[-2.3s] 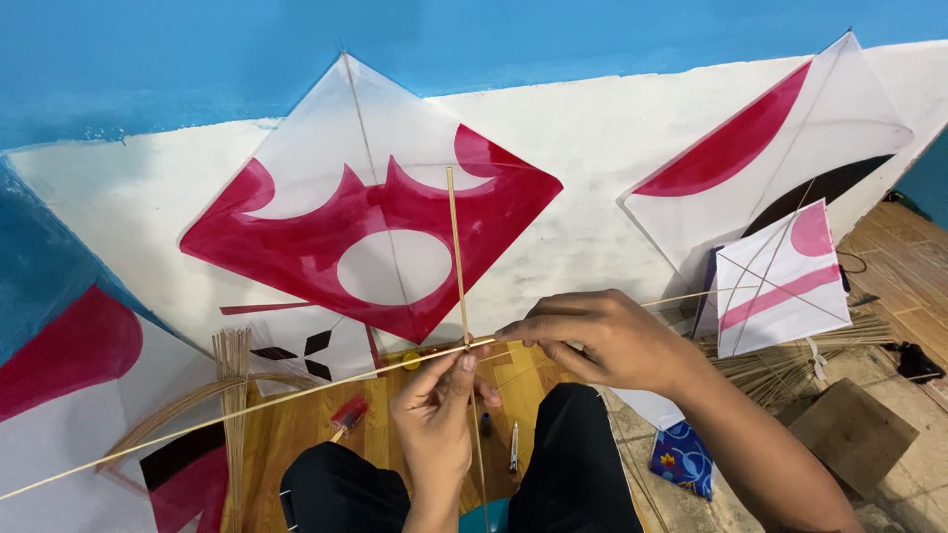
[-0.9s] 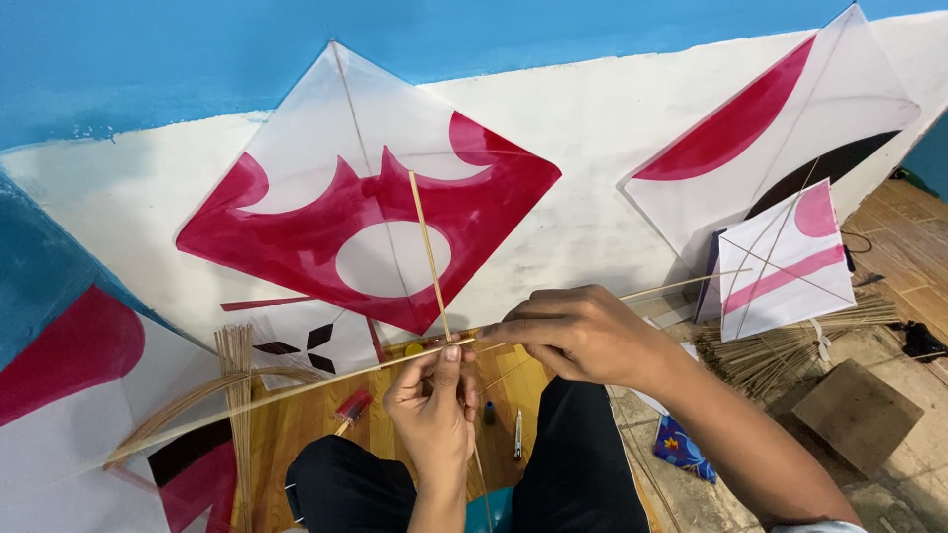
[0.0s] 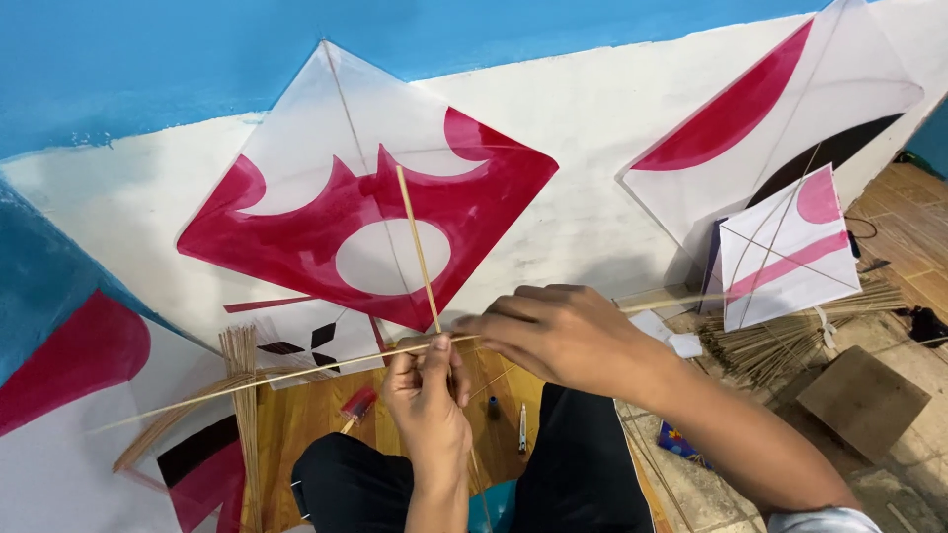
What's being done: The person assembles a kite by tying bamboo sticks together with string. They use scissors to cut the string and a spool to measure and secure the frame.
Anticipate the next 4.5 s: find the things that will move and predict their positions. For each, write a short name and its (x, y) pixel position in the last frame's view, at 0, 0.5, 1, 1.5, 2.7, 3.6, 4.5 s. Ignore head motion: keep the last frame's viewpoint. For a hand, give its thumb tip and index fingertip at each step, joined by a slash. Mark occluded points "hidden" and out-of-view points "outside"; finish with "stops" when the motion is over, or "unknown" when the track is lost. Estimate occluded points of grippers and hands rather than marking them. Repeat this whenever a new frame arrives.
short thick bamboo spine stick: (440, 333) (440, 335) (432, 337) (434, 340) (424, 284) (424, 262) (408, 252)
long thin bamboo cross stick: (441, 342) (440, 339) (431, 342) (432, 345) (417, 282) (415, 247) (403, 240)
left hand: (441, 338)/(448, 351) (441, 347)/(450, 350) (433, 346)/(445, 344) (434, 352)/(449, 353) (419, 280)/(431, 295) (424, 260)/(427, 253) (411, 250)/(413, 243)
right hand: (482, 342)/(463, 322) (495, 321)/(463, 328) (483, 328)/(456, 331) (500, 323)/(456, 335) (475, 418)/(466, 404) (472, 432)/(468, 393) (523, 226)/(514, 205)

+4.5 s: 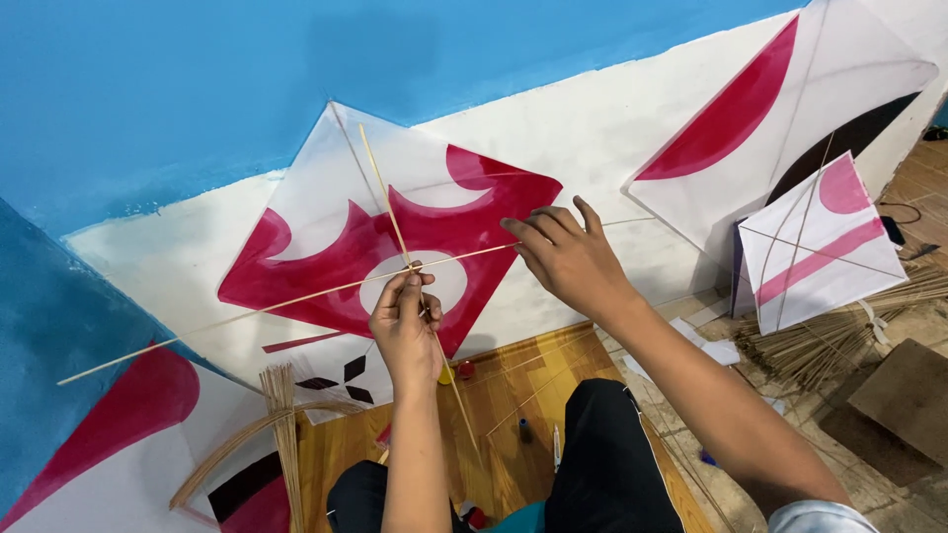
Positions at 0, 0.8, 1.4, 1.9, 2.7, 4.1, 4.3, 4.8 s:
short thick bamboo spine stick: (415, 280) (417, 294) (405, 311) (401, 304) (418, 350) (411, 349) (420, 329) (407, 328)
long thin bamboo cross stick: (409, 269) (406, 290) (399, 230) (435, 318) (467, 377) (462, 325) hidden hidden
metal utility knife: (557, 449) (557, 449) (557, 449) (557, 449) (557, 449) (578, 382) (550, 312) (475, 267)
left hand: (417, 278)/(419, 272) (421, 291)/(423, 280) (402, 309)/(402, 293) (404, 311)/(401, 294) (421, 353)/(425, 348) (415, 352)/(419, 347) (422, 331)/(426, 326) (409, 335)/(412, 321)
right hand: (520, 246)/(509, 227) (504, 272)/(501, 266) (513, 269)/(499, 263) (512, 381)/(502, 373) (534, 476)/(528, 482) (593, 396)/(598, 391) (564, 328)/(572, 319) (495, 296)/(489, 305)

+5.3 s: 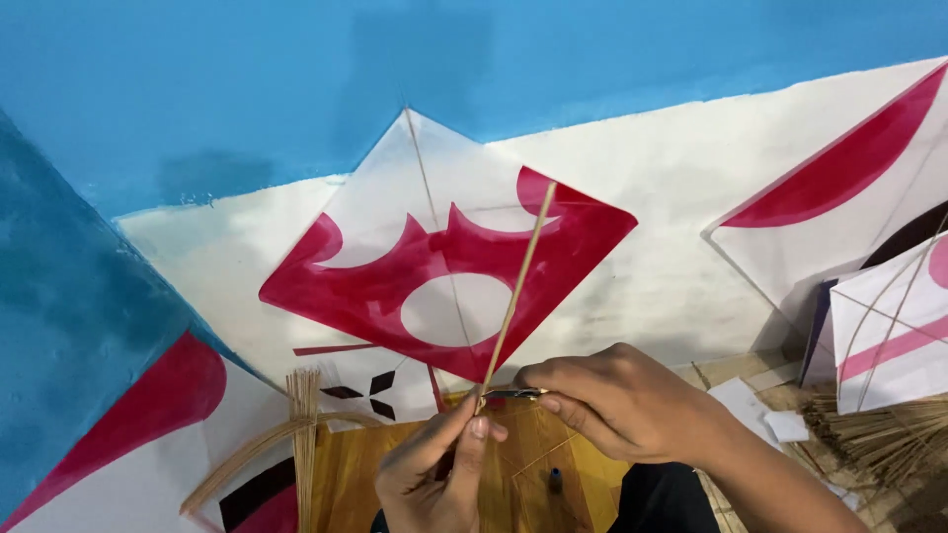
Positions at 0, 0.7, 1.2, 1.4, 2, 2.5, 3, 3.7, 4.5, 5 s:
short thick bamboo spine stick: (480, 406) (497, 413) (485, 383) (483, 379) (482, 382) (495, 394) (500, 398) (511, 402) (506, 400) (507, 391)
metal utility knife: (533, 394) (549, 398) (541, 371) (539, 374) (537, 363) (533, 391) (523, 393) (525, 398) (525, 392) (521, 383)
left hand: (482, 423)/(479, 392) (495, 431)/(495, 405) (489, 396)/(486, 376) (487, 392)/(483, 374) (485, 398)/(484, 377) (495, 408)/(498, 385) (502, 411)/(502, 400) (507, 416)/(507, 406) (505, 412)/(510, 405) (502, 404)/(505, 395)
right hand: (544, 400)/(520, 384) (554, 397)/(529, 389) (495, 372)/(499, 380) (496, 371)/(496, 380) (528, 372)/(515, 363) (530, 388)/(510, 383) (535, 392)/(514, 380) (528, 400)/(526, 414) (532, 398)/(530, 409) (517, 388)/(522, 402)

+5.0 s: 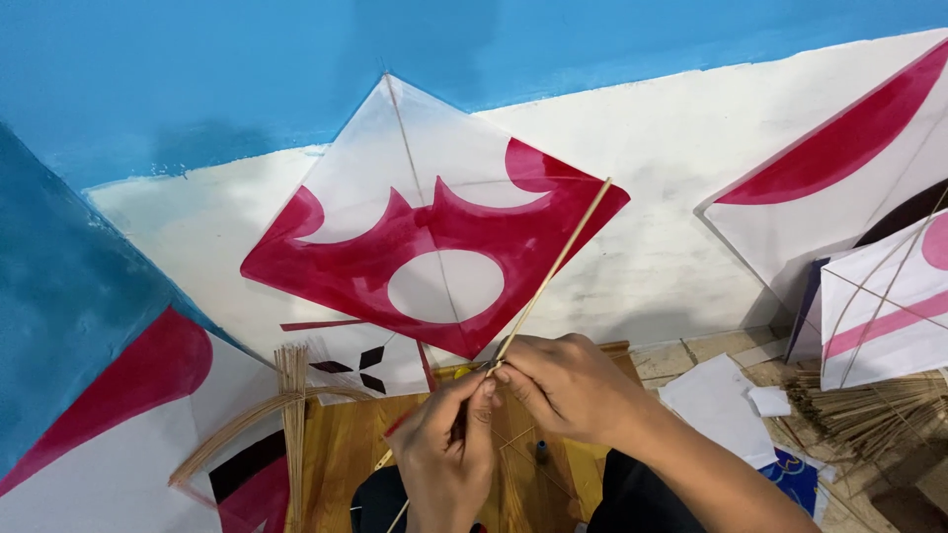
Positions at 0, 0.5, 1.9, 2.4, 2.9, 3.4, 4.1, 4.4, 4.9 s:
right hand: (501, 369)/(506, 383) (499, 377)/(503, 390) (494, 382)/(497, 405) (500, 379)/(505, 405) (499, 378)/(502, 397) (497, 382)/(516, 412) (509, 371)/(521, 389) (511, 364)/(529, 385) (504, 366)/(519, 376)

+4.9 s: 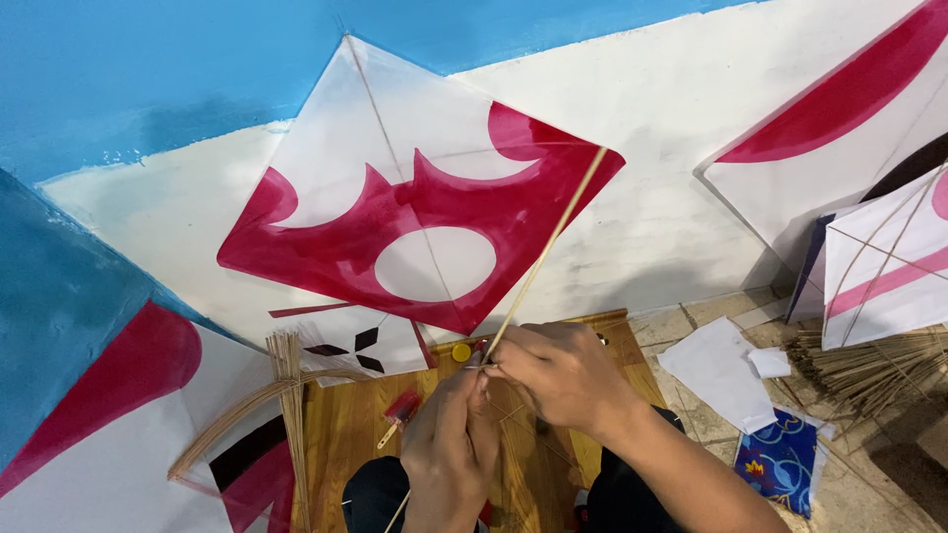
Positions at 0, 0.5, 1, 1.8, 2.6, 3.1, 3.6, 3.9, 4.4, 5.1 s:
short thick bamboo spine stick: (481, 366) (431, 334) (385, 292) (497, 308) (489, 349) (494, 343) (474, 317) (435, 304) (424, 363) (412, 410)
long thin bamboo cross stick: hidden hidden hidden (513, 364) (513, 364) (513, 376) (511, 256) (535, 151) (361, 56) (255, 412)
metal utility knife: (493, 360) (617, 287) (669, 398) (622, 441) (612, 441) (612, 441) (612, 441) hidden hidden hidden
left hand: (479, 387)/(478, 370) (435, 347)/(432, 334) (381, 284)/(371, 291) (499, 307)/(504, 313) (490, 350)/(496, 353) (493, 344)/(502, 344) (476, 320)/(484, 317) (438, 313)/(449, 310) (424, 385)/(444, 352) (412, 441)/(421, 405)
right hand: (488, 357)/(505, 366) (618, 302)/(596, 253) (668, 383)/(664, 381) (617, 440)/(625, 420) (572, 506)/(580, 492) (593, 507)/(593, 503) (620, 393)/(615, 390) (652, 325)/(643, 318) (632, 312)/(598, 300) (612, 386)/(558, 366)

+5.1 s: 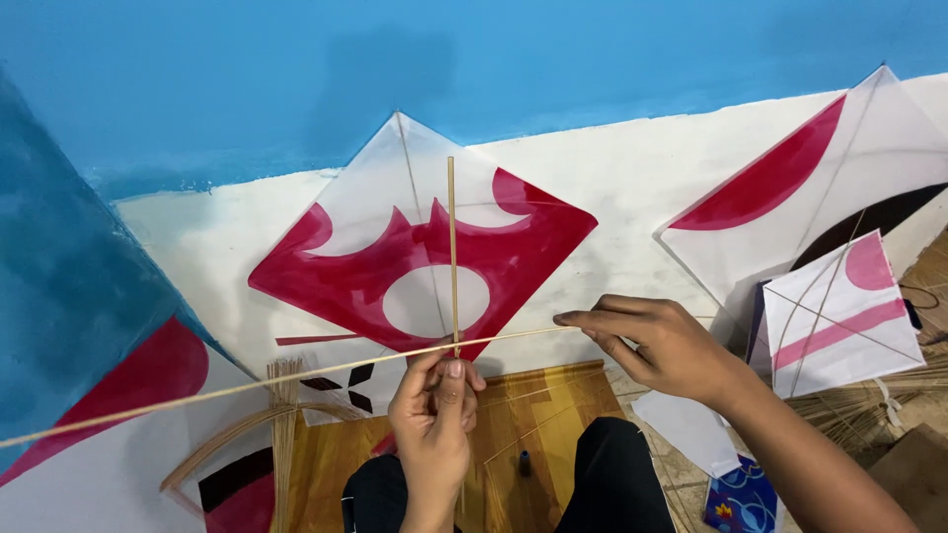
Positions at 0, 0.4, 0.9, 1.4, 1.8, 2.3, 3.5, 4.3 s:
short thick bamboo spine stick: (456, 351) (454, 361) (443, 366) (447, 368) (444, 370) (437, 373) (384, 305) (417, 316)
long thin bamboo cross stick: (318, 372) (395, 374) (418, 374) (429, 375) (434, 377) (432, 380) (384, 298) (399, 320)
left hand: (456, 370)/(461, 350) (455, 371)/(463, 361) (443, 378)/(460, 376) (445, 379)/(465, 382) (443, 380)/(459, 377) (439, 380)/(448, 365) (377, 300)/(382, 299) (415, 317)/(422, 321)
right hand: (593, 333)/(558, 319) (569, 352)/(538, 332) (555, 350)/(505, 342) (549, 348)/(504, 343) (550, 347)/(498, 343) (538, 350)/(492, 348) (670, 253)/(671, 244) (709, 249)/(704, 245)

